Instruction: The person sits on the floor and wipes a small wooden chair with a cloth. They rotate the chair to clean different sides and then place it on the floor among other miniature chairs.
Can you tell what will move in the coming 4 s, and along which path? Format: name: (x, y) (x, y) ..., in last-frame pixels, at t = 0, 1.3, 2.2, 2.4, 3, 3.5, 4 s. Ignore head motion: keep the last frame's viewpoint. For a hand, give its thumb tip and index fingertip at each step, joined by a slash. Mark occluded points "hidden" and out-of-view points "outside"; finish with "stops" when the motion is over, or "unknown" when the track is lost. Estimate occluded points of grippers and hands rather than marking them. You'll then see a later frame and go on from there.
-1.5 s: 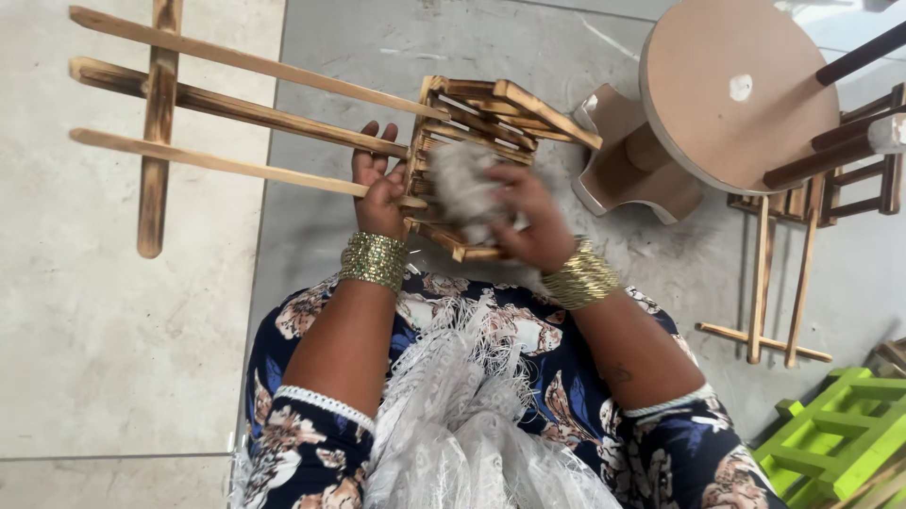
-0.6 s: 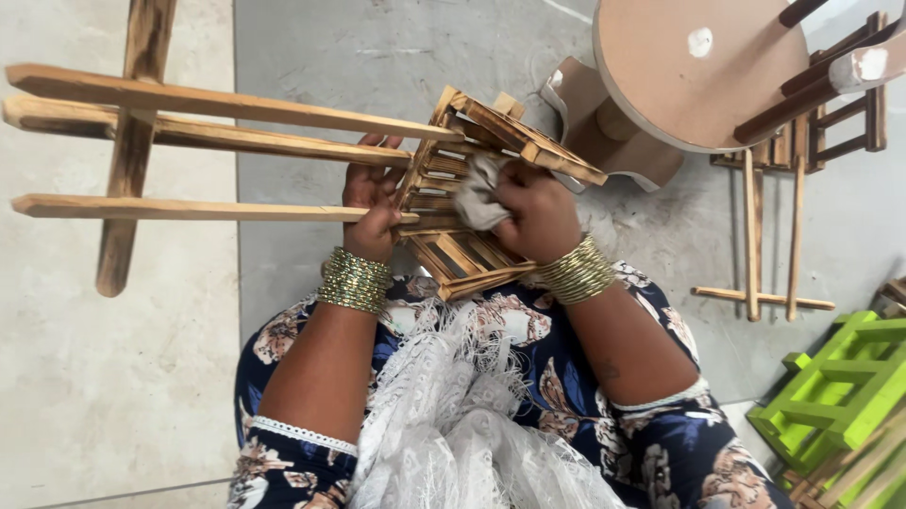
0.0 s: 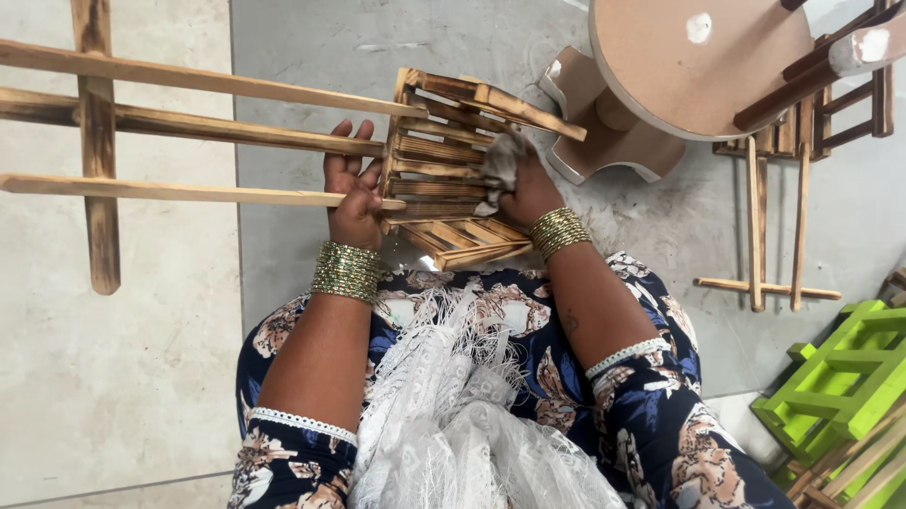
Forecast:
small scorched-wood slatted chair with long poles: (432, 167) (446, 168) (451, 172) (461, 178) (457, 177) (461, 189) (463, 193)
grey wiping cloth: (500, 170) (510, 176) (540, 167) (571, 116) (592, 131) (561, 137) (591, 152)
left hand: (372, 201)/(347, 123) (394, 204)/(372, 128) (403, 208)/(378, 134) (413, 212)/(393, 139) (401, 212)/(377, 137) (406, 219)/(393, 144) (398, 222)/(388, 149)
right hand: (503, 195)/(508, 145) (507, 196)/(516, 178) (551, 177)/(544, 160) (564, 157)/(570, 105) (599, 116)/(597, 111) (572, 127)/(554, 125) (583, 151)/(578, 143)

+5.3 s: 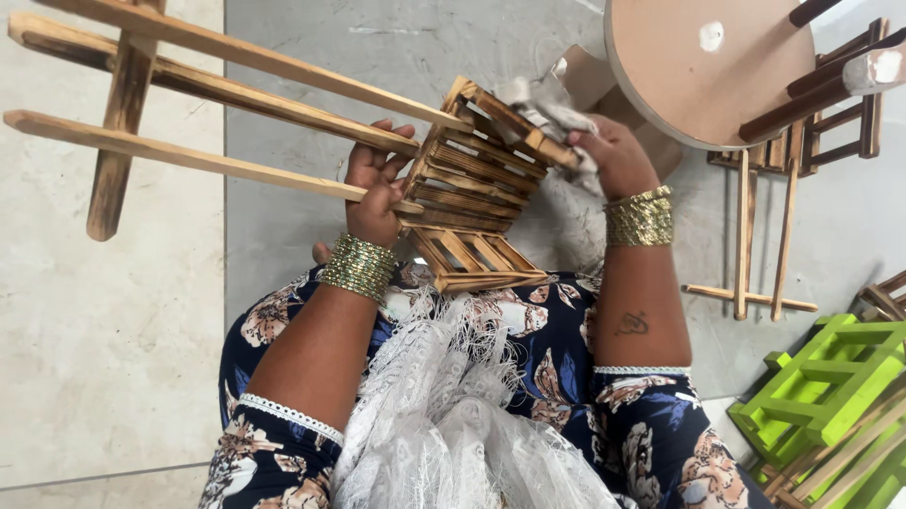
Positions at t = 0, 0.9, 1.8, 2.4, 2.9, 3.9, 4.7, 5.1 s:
small scorched-wood slatted chair with long poles: (460, 181) (448, 164) (419, 144) (437, 146) (455, 182) (418, 129) (400, 119) (405, 117)
grey wiping cloth: (555, 116) (533, 199) (485, 180) (496, 163) (554, 148) (743, 149) (770, 144) (542, 155)
left hand: (393, 191)/(386, 125) (371, 179)/(354, 127) (376, 173)/(355, 122) (442, 187)/(381, 132) (453, 211)/(431, 178) (243, 141)/(275, 146) stops
right hand: (590, 122)/(589, 109) (529, 201)/(529, 184) (533, 192)/(519, 166) (519, 203)/(514, 176) (584, 124)/(584, 132) (848, 142)/outside (708, 208)/(762, 202) (575, 165)/(586, 134)

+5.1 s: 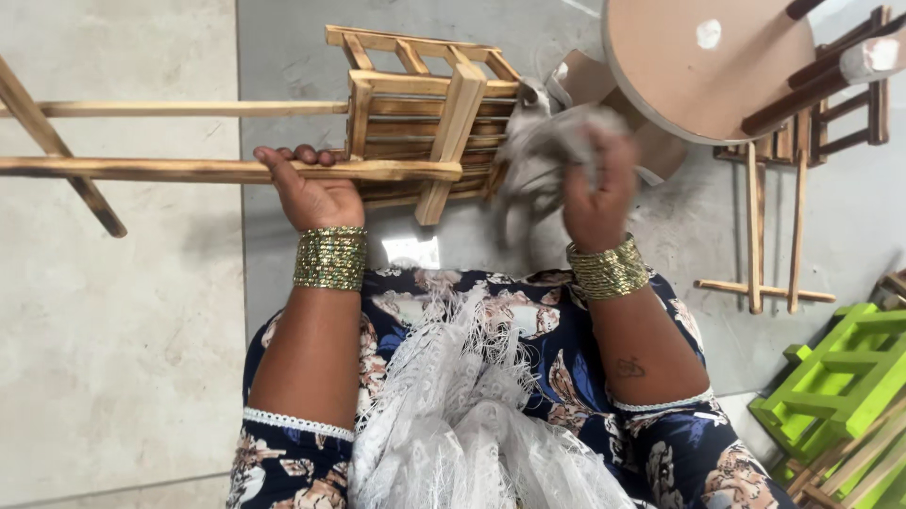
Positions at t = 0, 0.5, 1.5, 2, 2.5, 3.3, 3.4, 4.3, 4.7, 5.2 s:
small scorched-wood slatted chair with long poles: (411, 127) (446, 143) (608, 317) (837, 479) outside outside outside outside stops
grey wiping cloth: (545, 158) (550, 153) (737, 335) outside outside outside outside outside (836, 437) (705, 251)
left hand: (255, 153)/(288, 158) (250, 160)/(298, 169) (318, 189)/(382, 226) (786, 396)/(789, 296) outside (673, 498)/(742, 494) (678, 500)/(749, 494) (679, 479)/(736, 490) (716, 320)/(713, 313) (719, 311)/(701, 286)
right hand: (578, 167)/(587, 135) (564, 173)/(553, 151) (734, 470)/(761, 358) outside outside outside outside outside (865, 441)/(869, 424) (704, 241)/(734, 224)

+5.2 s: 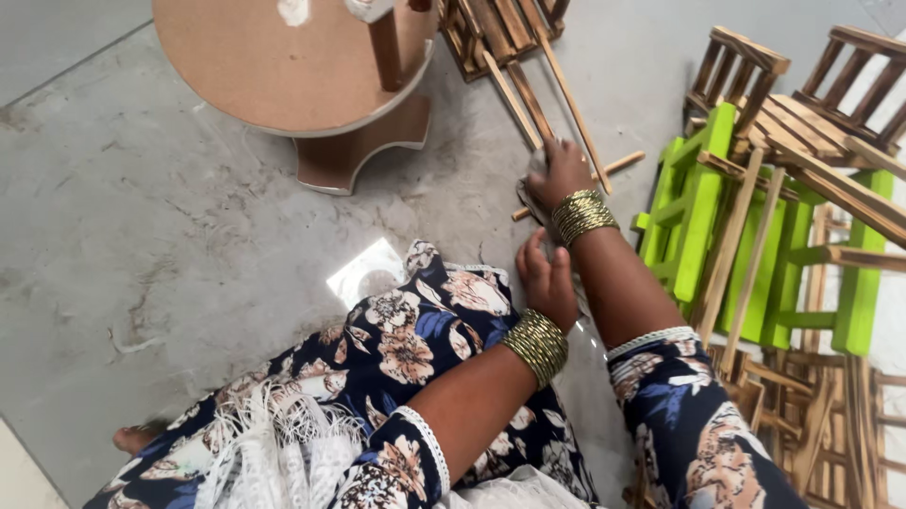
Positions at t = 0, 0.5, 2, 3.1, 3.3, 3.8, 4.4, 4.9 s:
grey wiping cloth: (535, 184) (531, 198) (225, 343) (252, 315) (248, 314) (268, 289) (287, 294) (264, 289)
small scorched-wood slatted chair with long poles: (503, 31) (512, 39) outside outside outside (77, 179) (93, 196) (101, 197)
left hand: (561, 252)/(540, 230) (566, 258)/(533, 233) outside (140, 302)/(149, 316) (244, 327)/(262, 304) (269, 289)/(292, 276) (266, 282)/(297, 282) (302, 300)/(303, 292)
right hand: (528, 176)/(544, 142) (529, 180)/(538, 178) (211, 341)/(189, 324) (238, 308)/(229, 294) (241, 315)/(234, 296) (263, 293)/(261, 269) (248, 250)/(262, 246) (269, 280)/(258, 247)

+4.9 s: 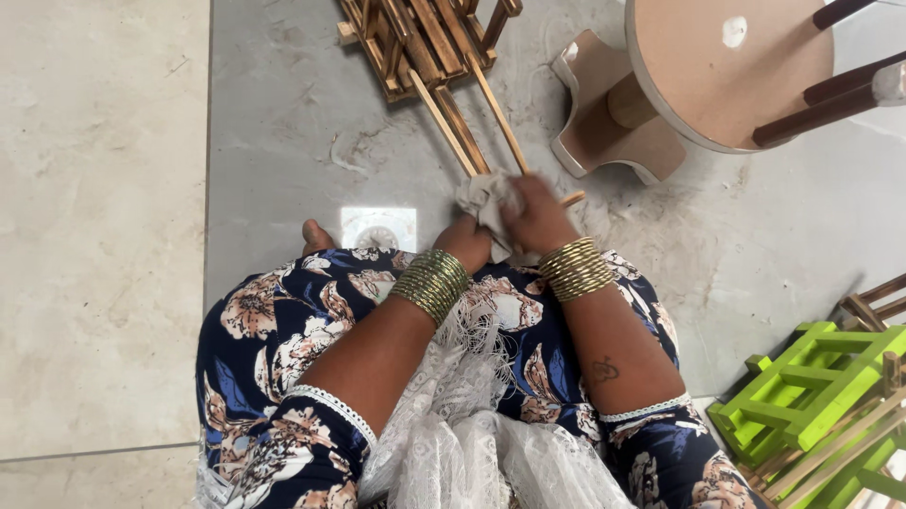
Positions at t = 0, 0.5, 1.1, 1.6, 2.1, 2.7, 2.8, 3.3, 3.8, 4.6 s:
grey wiping cloth: (488, 202) (453, 187) (406, 98) (501, 213) (501, 169) (455, 92) (458, 106) (543, 201) (536, 170) (523, 176)
small scorched-wood slatted chair with long poles: (429, 42) (419, 25) (417, 8) (421, 27) (425, 37) (429, 33) (430, 37) (424, 46) (426, 52) (423, 56)
left hand: (485, 230)/(479, 222) (484, 248)/(471, 247) (496, 260)/(486, 253) (499, 261)/(487, 259) (491, 264)/(480, 259) (498, 266)/(497, 261) (498, 267)/(494, 264) (518, 250)/(504, 240) (510, 234)/(493, 233) (508, 226)/(502, 218)
right hand: (502, 199)/(512, 170) (459, 198)/(447, 168) (421, 116)/(408, 89) (534, 220)/(518, 192) (509, 188)/(503, 162) (458, 121)/(443, 93) (463, 138)/(447, 114) (553, 223)/(543, 196) (551, 181)/(542, 158) (535, 189)/(529, 171)

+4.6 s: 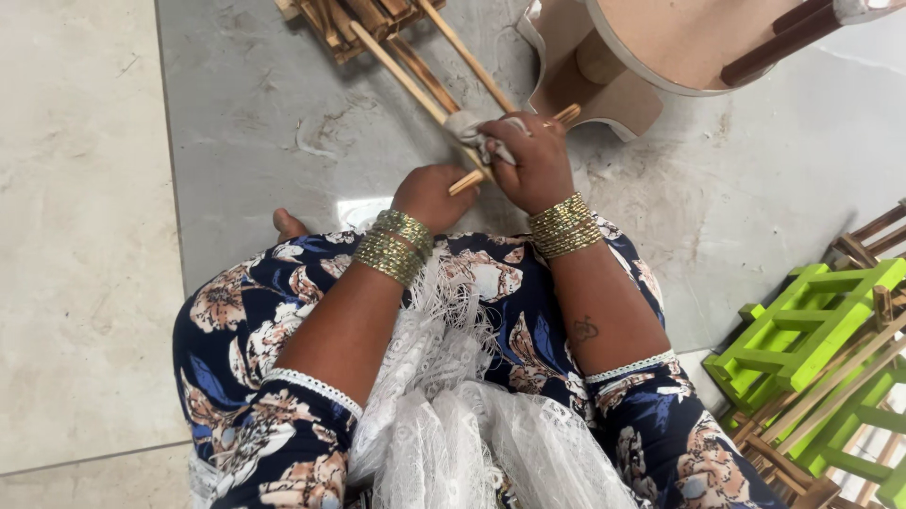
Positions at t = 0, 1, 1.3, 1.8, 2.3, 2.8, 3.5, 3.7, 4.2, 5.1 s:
grey wiping cloth: (481, 136) (631, 107) (452, 162) (479, 177) (516, 128) (544, 156) (542, 128) (494, 161) (525, 166) (628, 212)
small scorched-wood slatted chair with long poles: (365, 20) (375, 27) (370, 31) (366, 9) outside outside (366, 4) outside outside (408, 80)
left hand: (476, 192)/(471, 184) (388, 117)/(472, 129) (377, 126)/(475, 134) (359, 127)/(467, 130) (375, 125)/(465, 123) (464, 172)/(463, 177) (466, 188)/(445, 186) (467, 190)/(453, 184) (453, 196)/(436, 183) (410, 153)/(380, 110)
right hand: (495, 149)/(486, 130) (679, 110)/(688, 98) (471, 201)/(455, 170) (512, 198)/(500, 176) (564, 146)/(557, 107) (550, 126)/(553, 112) (541, 108)/(546, 88) (493, 149)/(496, 125) (520, 167)/(505, 138) (726, 179)/(666, 141)

